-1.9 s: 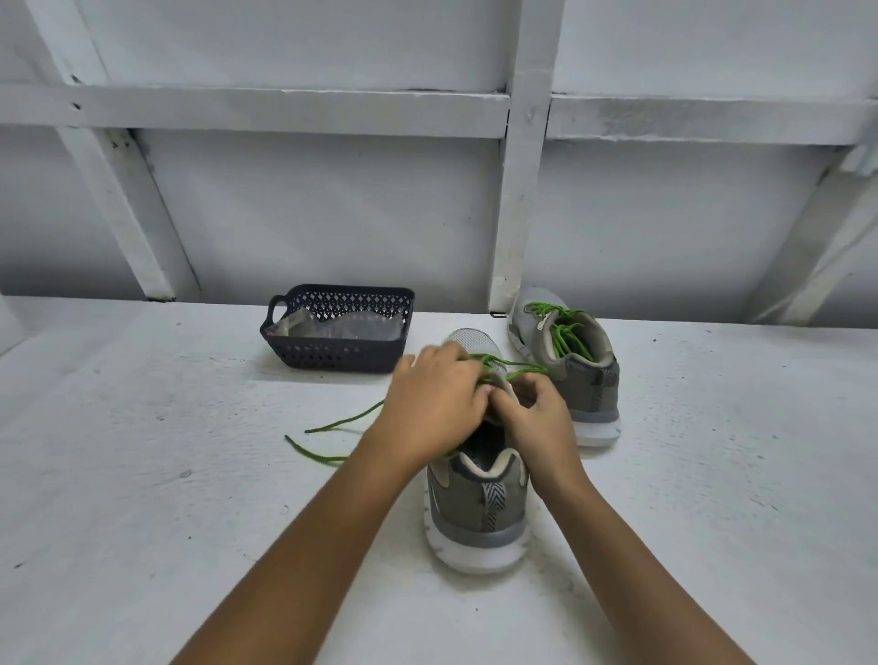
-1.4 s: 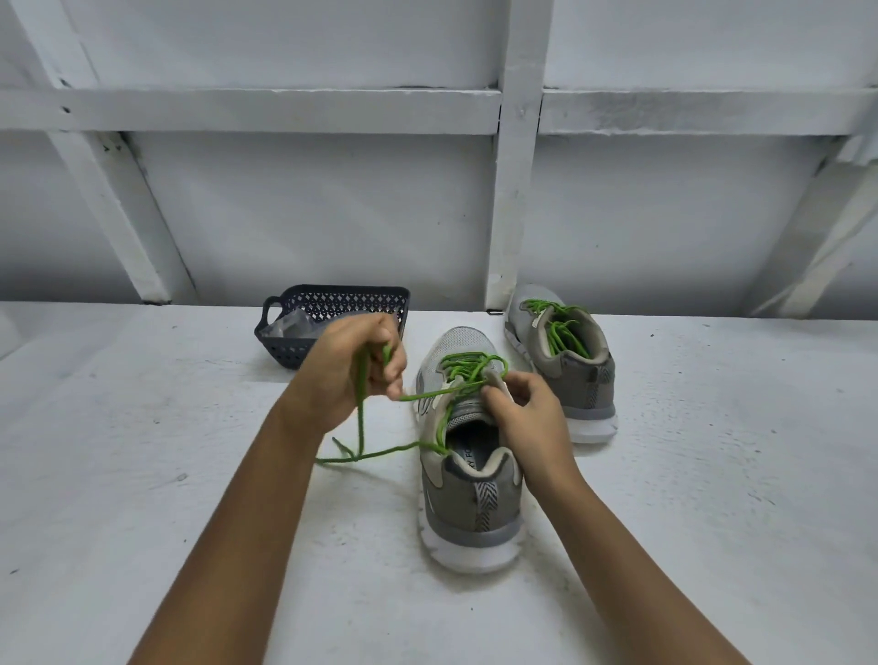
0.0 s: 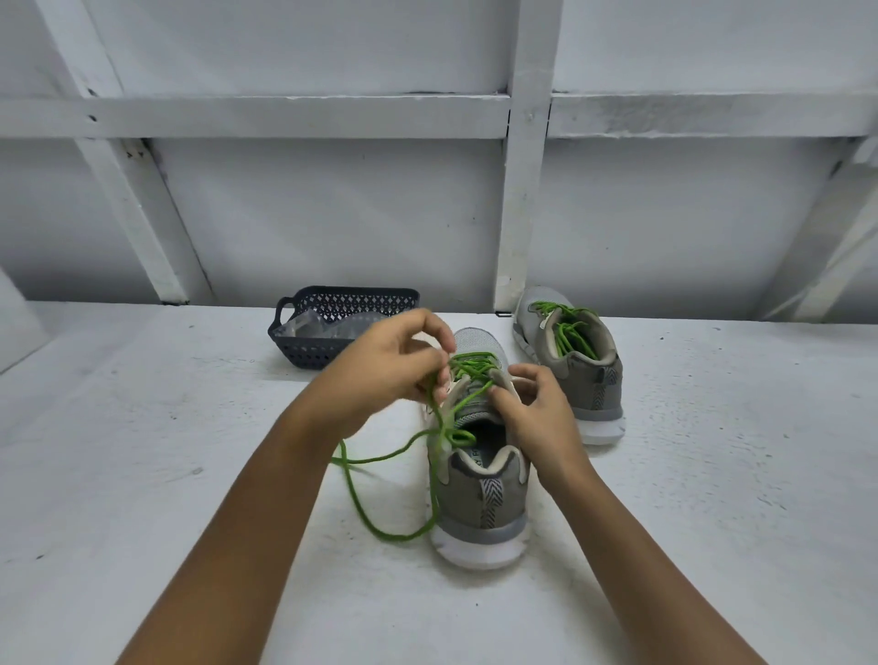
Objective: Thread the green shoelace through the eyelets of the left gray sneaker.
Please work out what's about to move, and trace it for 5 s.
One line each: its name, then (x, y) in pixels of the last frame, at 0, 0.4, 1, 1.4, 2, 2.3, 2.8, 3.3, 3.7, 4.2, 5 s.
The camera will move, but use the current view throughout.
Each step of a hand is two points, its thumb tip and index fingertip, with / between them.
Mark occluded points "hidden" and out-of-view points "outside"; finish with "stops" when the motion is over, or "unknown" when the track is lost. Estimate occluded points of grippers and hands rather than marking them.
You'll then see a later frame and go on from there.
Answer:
green shoelace: (460, 391) (464, 368) (466, 367) (466, 367) (459, 362) (459, 364) (461, 365) stops
left hand: (439, 358)/(451, 355) (448, 249)/(469, 242) (450, 338)/(465, 349) (445, 346)/(460, 360) (422, 347)/(423, 347) (434, 354)/(436, 349) (453, 370)/(451, 366) (453, 368)/(455, 367) (460, 373)/(458, 373) (457, 389)/(449, 365) (455, 386)/(451, 378)
right hand: (489, 384)/(505, 366) (467, 331)/(446, 352) (531, 243)/(515, 255) (481, 272)/(476, 288) (449, 364)/(484, 394) (464, 375)/(471, 393) (464, 376)/(468, 393) (463, 375)/(467, 394) (463, 372)/(460, 390) (458, 389)/(464, 395) (470, 375)/(475, 369)

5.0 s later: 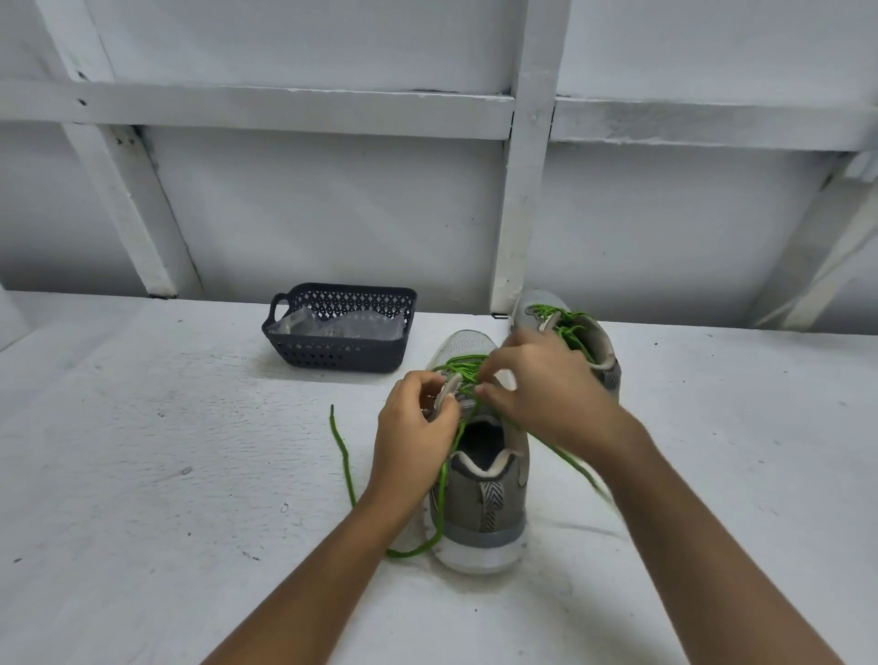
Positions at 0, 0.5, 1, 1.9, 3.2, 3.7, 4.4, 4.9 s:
green shoelace: (466, 370) (468, 372) (470, 385) (474, 381) (471, 365) (482, 361) stops
left hand: (455, 388)/(451, 379) (449, 390)/(443, 375) (449, 387)/(445, 372) (449, 390)/(450, 368) (433, 250)/(448, 272) (490, 388)/(491, 385) (495, 390)/(493, 385) (497, 392)/(497, 390)
right hand: (471, 377)/(475, 371) (516, 372)/(521, 396) (542, 443)/(573, 462) (516, 393)/(528, 426) (543, 381)/(533, 414) (528, 367)/(519, 355) (523, 375)/(524, 369) (511, 382)/(510, 385)

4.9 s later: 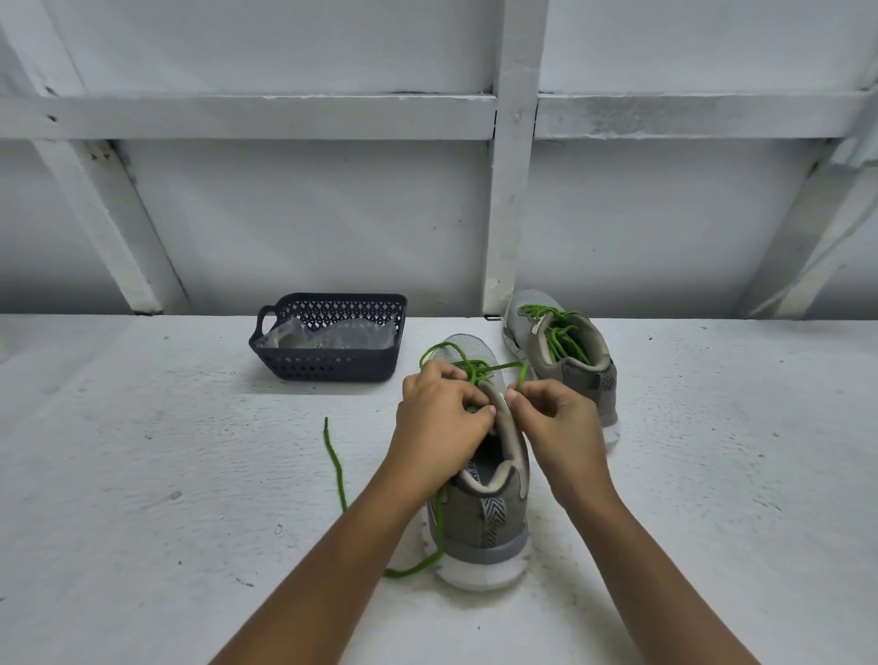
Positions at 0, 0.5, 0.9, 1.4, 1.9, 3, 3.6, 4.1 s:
green shoelace: (477, 370) (474, 371) (474, 371) (475, 370) (469, 380) (458, 404) (464, 400) (455, 386)
left hand: (492, 398)/(492, 396) (490, 397)/(489, 404) (489, 399)/(490, 403) (491, 403)/(487, 401) (440, 367)/(444, 377) (424, 384)/(423, 401) (456, 431)/(436, 414) (421, 318)/(425, 336)
right hand: (505, 388)/(505, 391) (494, 394)/(512, 389) (507, 389)/(504, 400) (507, 392)/(501, 401) (490, 399)/(495, 397) (495, 394)/(497, 394) (496, 394)/(501, 380) (501, 378)/(496, 372)

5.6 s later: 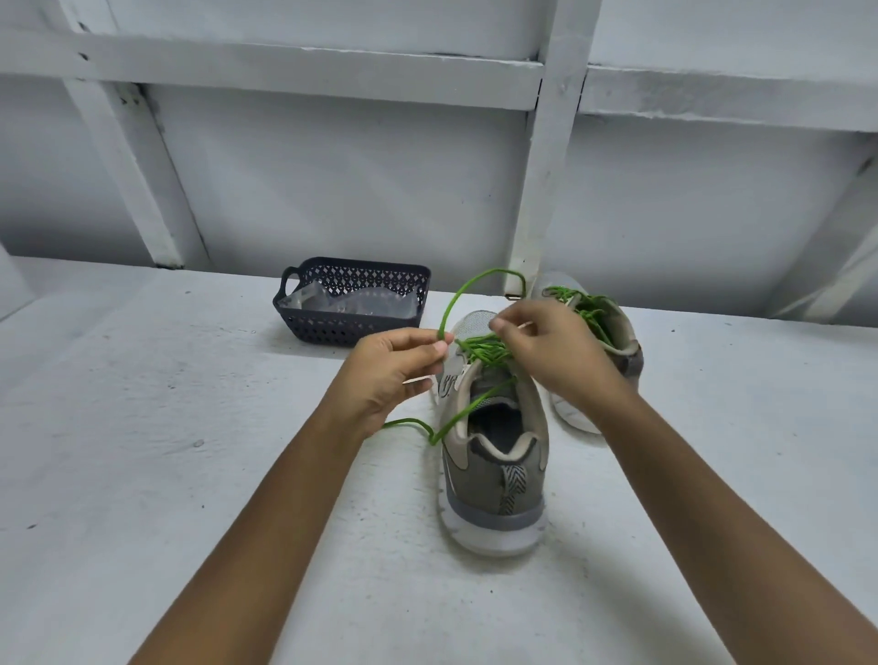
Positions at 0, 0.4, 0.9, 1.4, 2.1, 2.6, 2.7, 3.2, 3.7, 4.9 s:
green shoelace: (480, 351) (479, 351) (482, 353) (479, 354) (484, 354) (484, 353) (484, 354) (485, 354) (484, 353) (491, 367)
left hand: (446, 349)/(453, 340) (457, 360)/(449, 361) (456, 363)/(445, 369) (460, 369)/(448, 374) (464, 362)/(460, 372) (466, 369)/(467, 382) (468, 369)/(467, 379) (472, 379)/(461, 379) (469, 384)/(457, 379) (472, 376)/(452, 355)
right hand: (494, 319)/(488, 323) (492, 375)/(488, 372) (489, 380)/(485, 379) (481, 371)/(478, 375) (491, 381)/(484, 372) (488, 381)/(481, 371) (490, 383)/(481, 373) (490, 387)/(477, 373) (492, 383)/(494, 388) (570, 381)/(576, 401)

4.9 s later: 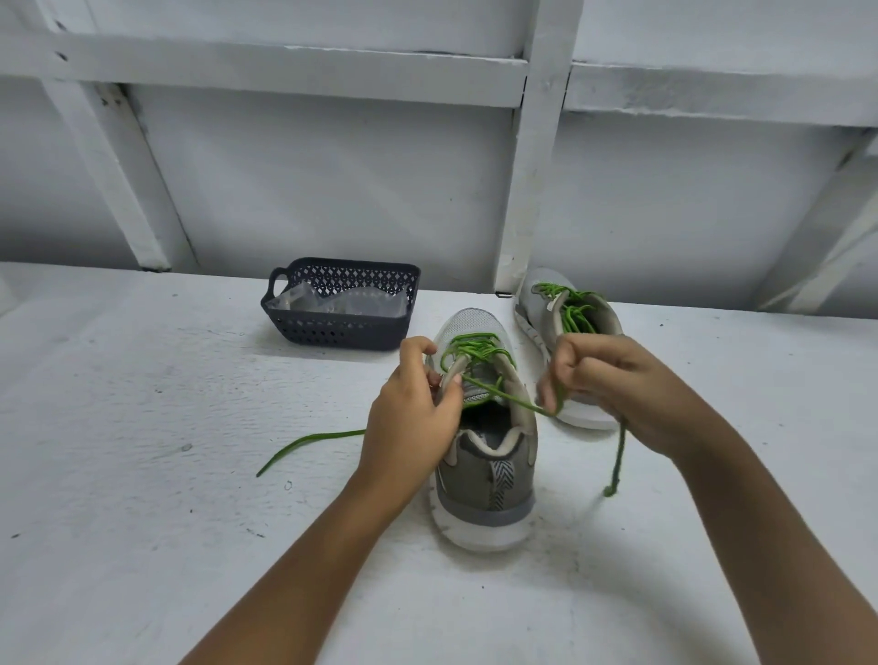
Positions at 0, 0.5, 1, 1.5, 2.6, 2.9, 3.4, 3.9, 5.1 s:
left hand: (460, 374)/(440, 353) (467, 374)/(443, 348) (437, 384)/(426, 362) (465, 385)/(452, 347) (447, 353)/(459, 356) (466, 357)/(469, 355) (459, 351)/(465, 352) (457, 358)/(464, 362) (450, 340)/(461, 349)
right hand: (556, 376)/(561, 395) (490, 369)/(514, 353) (527, 379)/(514, 356) (498, 394)/(506, 399) (524, 349)/(507, 357) (502, 348)/(500, 355) (498, 339)/(498, 351) (500, 349)/(496, 358) (504, 329)/(498, 346)

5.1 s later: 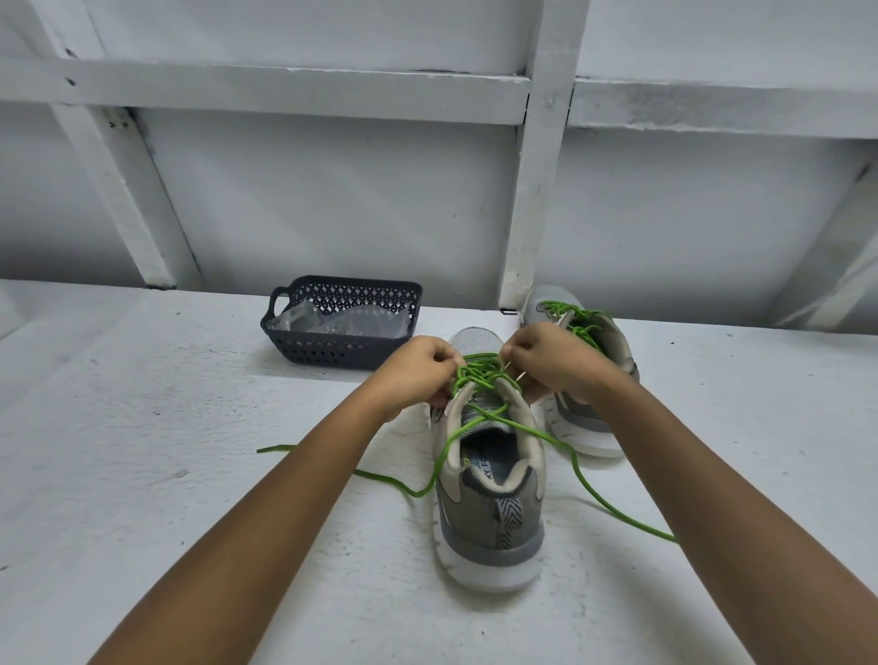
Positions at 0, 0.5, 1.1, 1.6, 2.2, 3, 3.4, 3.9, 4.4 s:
left hand: (451, 362)/(463, 372) (454, 356)/(461, 366) (457, 362)/(461, 365) (455, 347)/(455, 358) (450, 352)/(452, 356) (488, 418)/(455, 399) (482, 399)/(482, 384) (488, 407)/(493, 406) (478, 392)/(480, 388)
right hand: (508, 351)/(501, 368) (509, 363)/(502, 380) (507, 357)/(493, 369) (504, 346)/(499, 356) (511, 353)/(502, 350) (493, 436)/(516, 390) (513, 390)/(524, 408) (499, 404)/(495, 403) (491, 382)/(473, 383)

